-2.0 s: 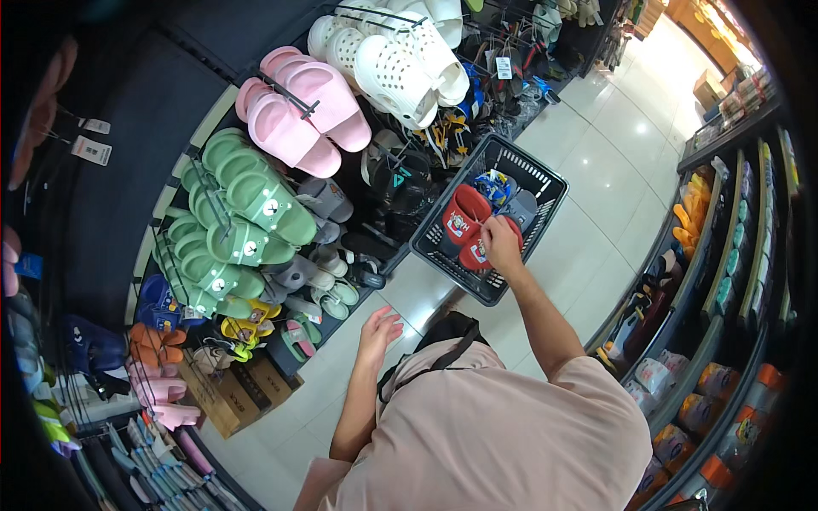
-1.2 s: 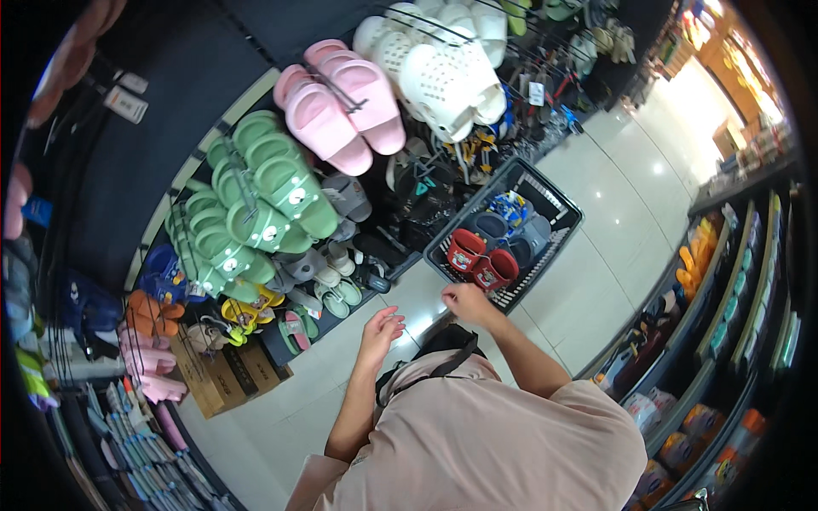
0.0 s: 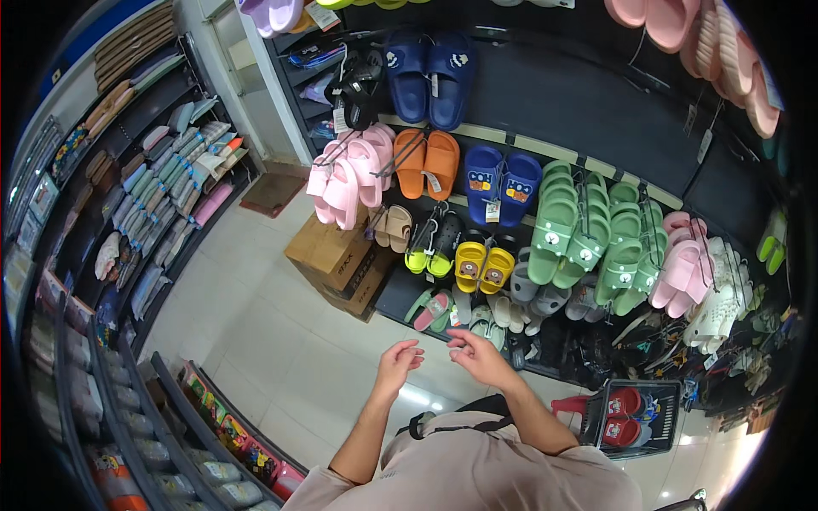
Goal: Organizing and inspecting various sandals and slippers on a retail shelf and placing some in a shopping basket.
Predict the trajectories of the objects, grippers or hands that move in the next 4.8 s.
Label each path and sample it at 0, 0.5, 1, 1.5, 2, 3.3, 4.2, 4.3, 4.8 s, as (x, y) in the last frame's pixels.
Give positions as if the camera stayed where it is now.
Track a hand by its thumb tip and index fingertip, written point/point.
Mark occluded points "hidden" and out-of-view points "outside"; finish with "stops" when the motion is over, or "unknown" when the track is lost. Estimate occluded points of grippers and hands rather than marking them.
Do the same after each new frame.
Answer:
navy blue slides with white logo: (428, 77) (428, 77) (428, 77) (427, 83) (374, 93) (614, 386) (648, 395) (644, 389) (617, 393)
left hand: (412, 349)/(417, 343) (387, 226)/(389, 218) (395, 125)/(384, 121) (407, 120)/(407, 122) (355, 149)/(359, 136) (544, 390)/(557, 381) (595, 381)/(603, 382) (593, 373)/(602, 372) (574, 369)/(584, 368)
right hand: (452, 357)/(450, 335) (460, 227)/(472, 197) (461, 126)/(480, 120) (454, 122)/(462, 121) (425, 148)/(429, 138) (565, 426)/(576, 419) (587, 429)/(592, 423) (609, 437)/(614, 432) (616, 427)/(616, 429)

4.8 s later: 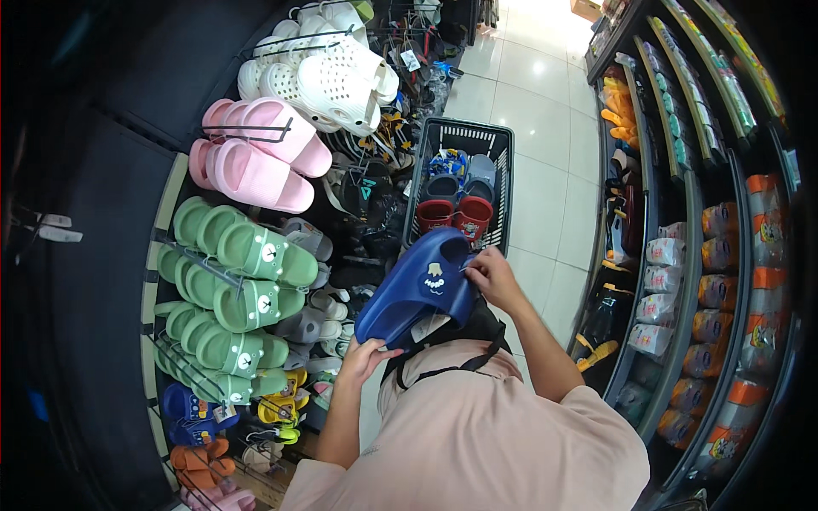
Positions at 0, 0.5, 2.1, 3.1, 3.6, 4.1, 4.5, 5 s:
navy blue slides with white logo: (419, 289) (458, 224) (460, 230) (451, 225) stops
left hand: (381, 344)/(382, 318) (426, 253)/(419, 242) (450, 214)/(436, 209) (432, 286)/(410, 279) (403, 390)/(389, 385) (389, 483)/(383, 479) outside outside
right hand: (467, 274)/(470, 271) (492, 211)/(494, 205) (483, 239)/(479, 221) (471, 246)/(468, 240) (407, 384)/(402, 381) (397, 478)/(390, 476) (354, 497)/(350, 495) outside

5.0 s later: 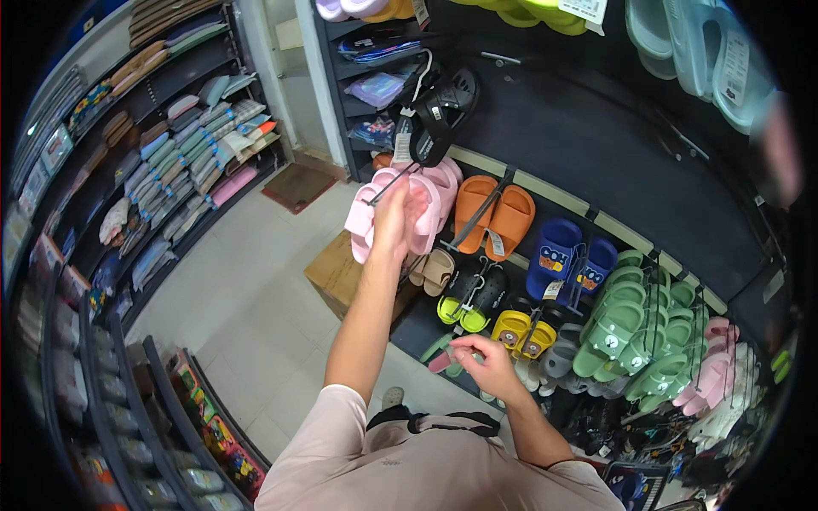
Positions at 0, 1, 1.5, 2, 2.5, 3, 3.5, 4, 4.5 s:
black sandals on white hanger: (436, 112) (413, 106) (379, 133) (447, 251) (586, 488) outside outside (646, 492) (630, 489)
left hand: (404, 182)/(409, 179) (381, 98)/(388, 98) (333, 140)/(348, 134) (366, 239)/(395, 222) (592, 456)/(599, 459) outside outside (649, 498)/(650, 491) (632, 498)/(634, 488)
right hand: (458, 354)/(452, 346) (431, 338)/(431, 332) (428, 360)/(430, 353) (481, 454)/(484, 444) outside outside outside outside outside

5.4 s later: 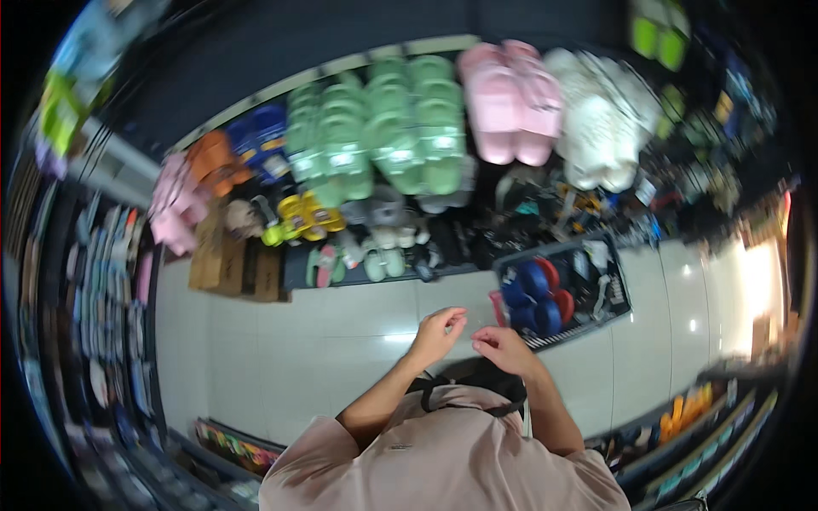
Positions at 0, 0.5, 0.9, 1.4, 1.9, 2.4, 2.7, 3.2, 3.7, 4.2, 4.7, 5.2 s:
pair of pink slides: (171, 220) (171, 220) (171, 220) (171, 220) (171, 220) (172, 229) (166, 235) (171, 267) (166, 273) (170, 279) (151, 271) (164, 266)
pair of pink slides: (176, 199) (176, 199) (176, 199) (176, 199) (176, 199) (176, 199) (176, 199) (176, 199) (176, 206) (168, 217) (170, 248) (178, 272)
left hand: (462, 322)/(463, 312) (298, 367)/(298, 360) (273, 359)/(274, 353) (214, 306)/(216, 302) (195, 292)/(197, 288) (168, 277)/(171, 274) (155, 261)/(156, 256) (169, 262)/(168, 257) (162, 270)/(164, 266) (162, 283)/(164, 279) (152, 274)/(155, 270) (172, 274)/(171, 270)
right hand: (475, 346)/(474, 341) (326, 368)/(322, 357) (292, 351)/(289, 345) (223, 290)/(220, 286) (166, 232)/(169, 228) (171, 214)/(173, 213) (163, 226)/(168, 227) (168, 260)/(171, 260) (170, 195)/(173, 192) (164, 212)/(167, 210) (165, 242)/(168, 241) (167, 269)/(168, 267)

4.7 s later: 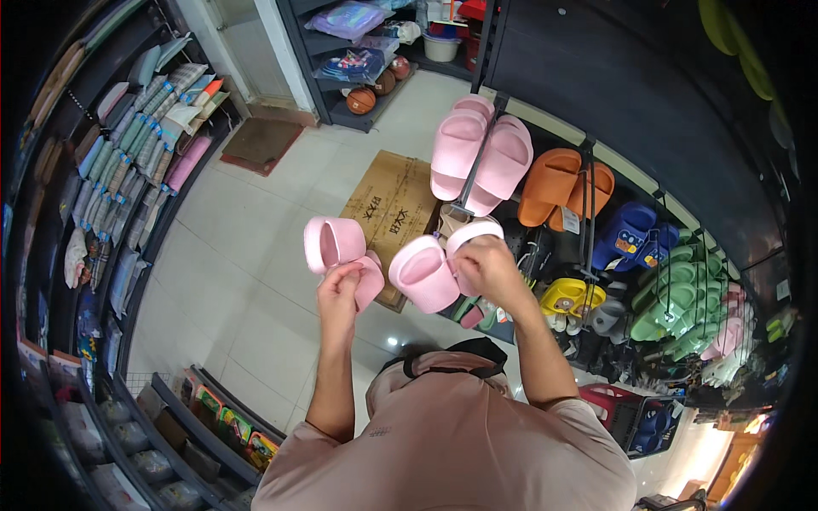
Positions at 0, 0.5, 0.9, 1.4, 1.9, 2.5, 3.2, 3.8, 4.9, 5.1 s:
pair of pink slides: (343, 259) (383, 269) (395, 285) (388, 304) (370, 303) (360, 303) (469, 342) (596, 455) (654, 423) (657, 419)
pair of pink slides: (445, 264) (429, 306) (428, 309) (404, 295) (379, 296) (371, 299) (477, 347) (600, 456) (657, 424) (660, 420)
pair of pink slides: (481, 158) (481, 158) (481, 158) (481, 159) (465, 197) (459, 262) (586, 414) outside (668, 468) (673, 446)
left hand: (352, 271)/(359, 267) (417, 305)/(414, 295) (412, 307)/(408, 303) (393, 304)/(397, 304) (367, 303)/(373, 304) (359, 303)/(364, 305) (466, 346)/(465, 347) (598, 451)/(595, 453) (657, 423)/(653, 425) (661, 419)/(658, 420)
right hand: (463, 262)/(463, 261) (424, 300)/(426, 297) (464, 241)/(461, 237) (486, 144)/(487, 135) (482, 182)/(484, 181) (476, 260)/(478, 263) (589, 418)/(588, 419) outside (665, 486)/(663, 486) (670, 465)/(669, 464)

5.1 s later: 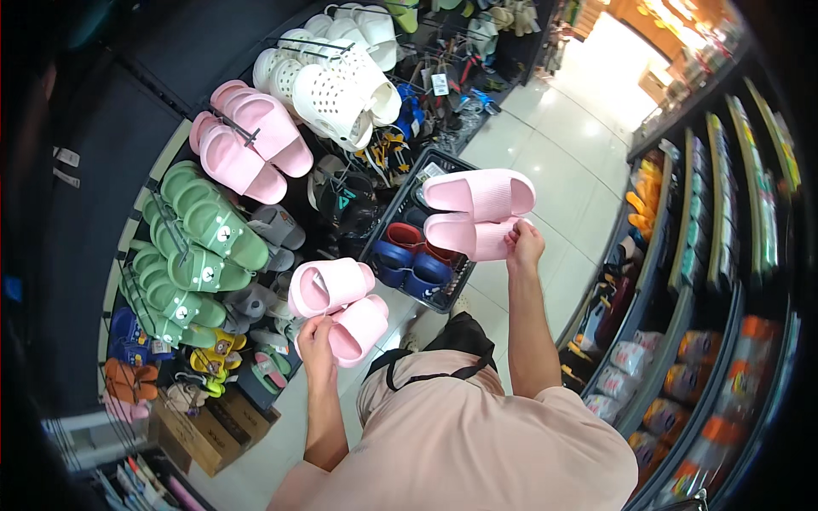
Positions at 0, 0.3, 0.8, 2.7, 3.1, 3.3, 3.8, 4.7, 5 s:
pair of pink slides: (336, 313) (350, 301) (361, 301) (359, 317) stops
pair of pink slides: (341, 307) (348, 294) (357, 294) (353, 312) stops
pair of pink slides: (479, 213) (453, 203) (447, 202) (442, 194) (433, 216) (426, 232) (434, 227) (451, 228) (465, 218)
left hand: (325, 319)/(331, 320) (332, 314)/(337, 314) (343, 314)/(349, 313) (340, 330)/(348, 329) (337, 336)/(344, 335) (336, 334)/(343, 334) stops
right hand: (520, 218)/(519, 221) (484, 214)/(483, 215) (470, 218)/(465, 222) (457, 190)/(461, 188) (442, 219)/(442, 209) (427, 237)/(426, 230) (435, 230)/(434, 213) (451, 233)/(449, 228) (475, 224)/(471, 222)

